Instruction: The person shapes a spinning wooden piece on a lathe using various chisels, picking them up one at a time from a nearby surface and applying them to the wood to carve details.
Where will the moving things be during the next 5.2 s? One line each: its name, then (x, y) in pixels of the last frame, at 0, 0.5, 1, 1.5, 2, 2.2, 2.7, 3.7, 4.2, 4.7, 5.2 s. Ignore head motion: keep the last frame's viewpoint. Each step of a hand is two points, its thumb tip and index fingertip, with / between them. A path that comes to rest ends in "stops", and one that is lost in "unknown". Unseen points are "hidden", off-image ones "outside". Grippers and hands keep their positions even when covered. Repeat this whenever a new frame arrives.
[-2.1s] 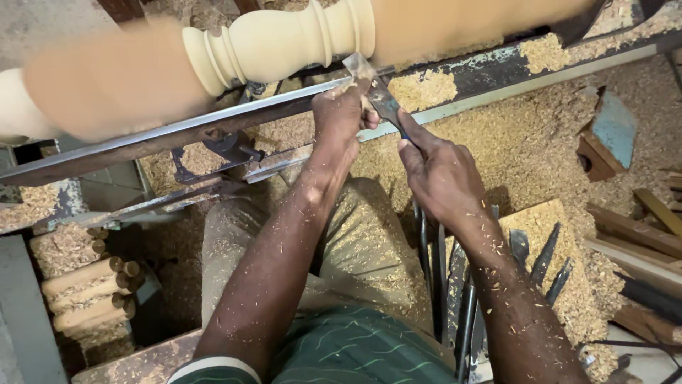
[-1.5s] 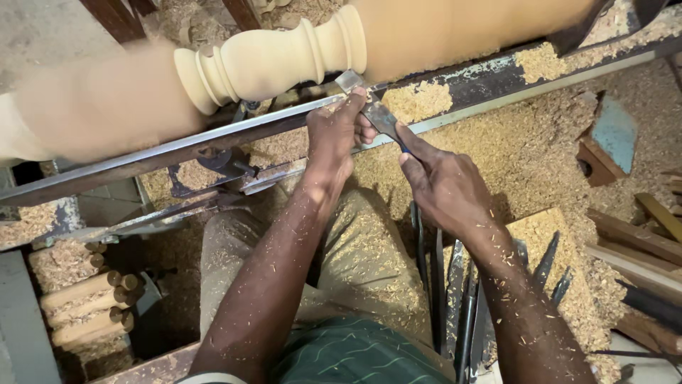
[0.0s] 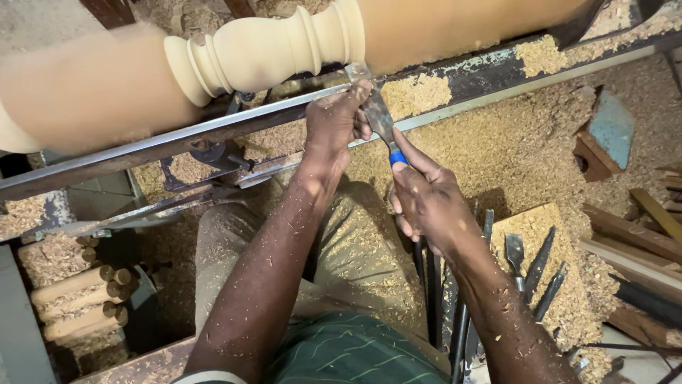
wide chisel with blue collar and wooden handle: (395, 154) (398, 150) (393, 151) (386, 152) (368, 160) (358, 161) (345, 161) (421, 197) (550, 333) (533, 335) (533, 335)
long flat steel chisel: (470, 309) (470, 309) (470, 309) (470, 309) (470, 309) (470, 309) (470, 309) (470, 309) (470, 309) (470, 309) (497, 344)
left hand: (366, 87)/(368, 104) (368, 84)/(370, 98) (365, 82)/(366, 103) (366, 96)/(377, 105) (368, 102)/(380, 108) (364, 102)/(375, 108) (355, 102)/(369, 112) (367, 134)/(361, 134) unknown
right hand: (398, 167)/(397, 132) (402, 162)/(399, 129) (395, 164)/(394, 126) (387, 168)/(388, 128) (377, 159)/(360, 188) (366, 162)/(346, 188) (350, 163)/(328, 190) (441, 202)/(421, 225) (538, 343)/(544, 353) (518, 340)/(526, 332) (464, 293)/(476, 290)

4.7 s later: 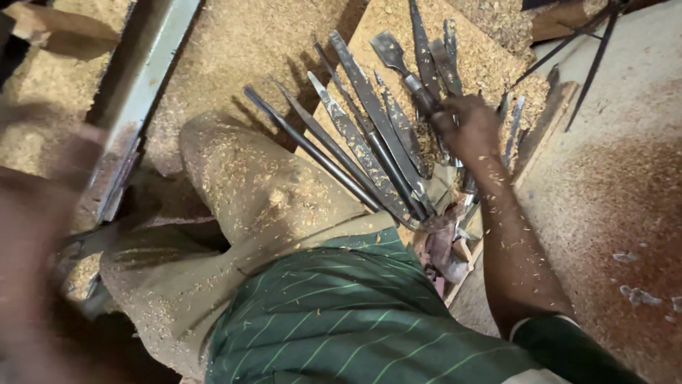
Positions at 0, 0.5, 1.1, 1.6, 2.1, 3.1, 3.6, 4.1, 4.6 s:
long flat steel chisel: (377, 115) (379, 124) (223, 182) (130, 190) (106, 211) (17, 254) (0, 255) outside (15, 256)
left hand: (94, 140)/(75, 128) (222, 254)/(206, 237) (88, 78)/(131, 74) outside/(44, 44) outside/(35, 54) outside outside outside outside
right hand: (436, 122)/(440, 107) (374, 121)/(383, 108) (217, 164)/(185, 119) (75, 179)/(41, 103) (43, 201)/(11, 123) outside outside outside outside

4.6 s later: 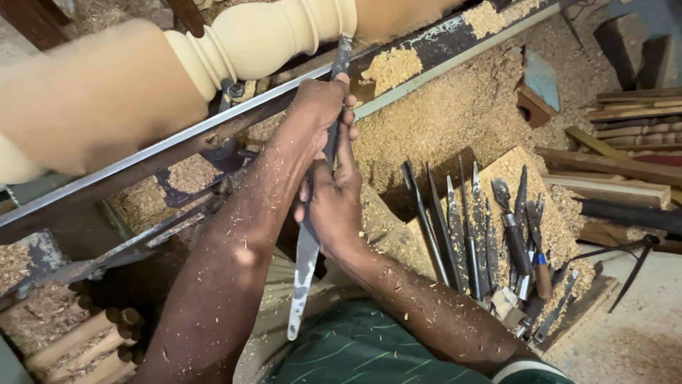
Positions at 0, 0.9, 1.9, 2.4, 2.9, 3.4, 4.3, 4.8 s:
long flat steel chisel: (320, 187) (377, 188) (389, 185) (349, 188) (309, 182) (294, 179) (306, 182) (330, 187)
left hand: (347, 75)/(351, 100) (368, 74)/(378, 96) (372, 62)/(388, 90) (361, 67)/(370, 95) (343, 66)/(349, 100) (339, 65)/(338, 97) (344, 66)/(345, 100) (351, 69)/(357, 106)
right hand: (316, 156)/(337, 115) (370, 164)/(384, 117) (391, 174)/(397, 129) (350, 163)/(338, 172) (309, 157)/(300, 167) (296, 156)/(284, 151) (304, 157)/(294, 167) (328, 161)/(318, 174)

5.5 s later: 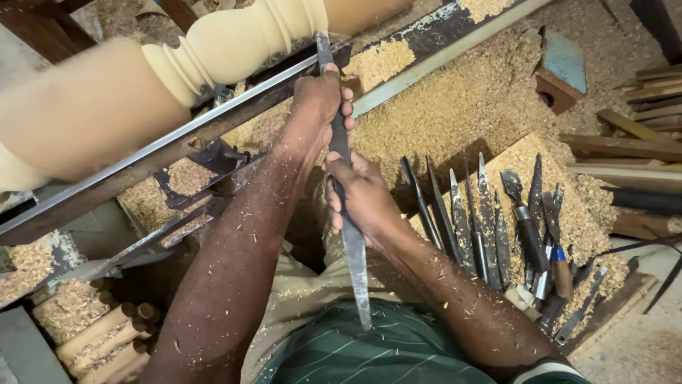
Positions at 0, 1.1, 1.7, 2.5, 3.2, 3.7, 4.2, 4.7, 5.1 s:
long flat steel chisel: (343, 181) (410, 151) (428, 116) (426, 113) stops
left hand: (332, 61)/(345, 88) (357, 56)/(377, 74) (347, 29)/(366, 38) stops
right hand: (332, 160)/(326, 169) (413, 152)/(402, 131) (463, 150)/(445, 122) (460, 149)/(444, 121) stops

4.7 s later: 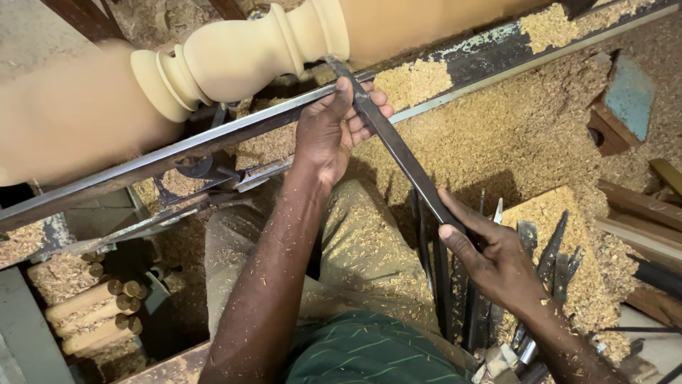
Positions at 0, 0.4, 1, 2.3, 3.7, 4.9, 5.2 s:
long flat steel chisel: (420, 181) (421, 179) (424, 180) (514, 290) stops
long dark pointed steel chisel: (441, 279) (441, 279) (441, 279) (441, 279) (449, 289) (488, 214) (509, 191)
right hand: (447, 237)/(440, 201) (446, 236)/(442, 199) (445, 231)/(441, 196) (498, 333)/(521, 315) (444, 274)/(448, 263) (501, 247)/(479, 189) (525, 223)/(489, 160)

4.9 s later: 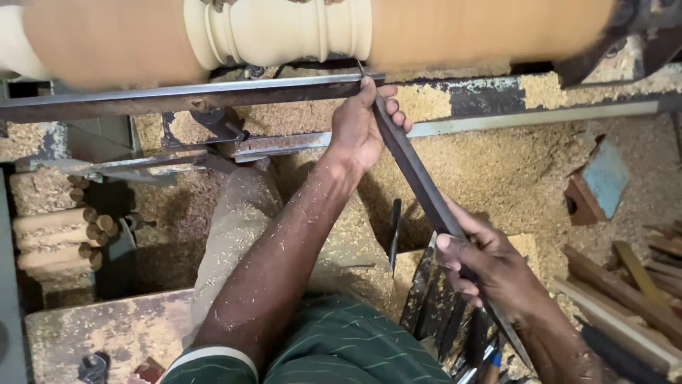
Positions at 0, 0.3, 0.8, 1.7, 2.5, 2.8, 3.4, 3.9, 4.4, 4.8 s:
long dark pointed steel chisel: (439, 215) (461, 199) (459, 196) (429, 205) (430, 191) (429, 191) (430, 191) (429, 191) (428, 191) (421, 209)
left hand: (364, 80)/(397, 89) (367, 69)/(394, 78) (364, 66)/(386, 74) (365, 71)/(393, 84) (363, 65)/(392, 81) (365, 64)/(393, 81) (364, 63)/(392, 81) (367, 61)/(392, 81) (366, 60)/(391, 80) (367, 82)/(389, 95)
right hand: (442, 245)/(437, 194) (466, 226)/(452, 169) (463, 222)/(455, 173) (426, 251)/(439, 190) (444, 232)/(446, 190) (443, 234)/(445, 192) (444, 231)/(446, 189) (442, 227)/(443, 190) (441, 225)/(444, 191) (427, 249)/(438, 206)

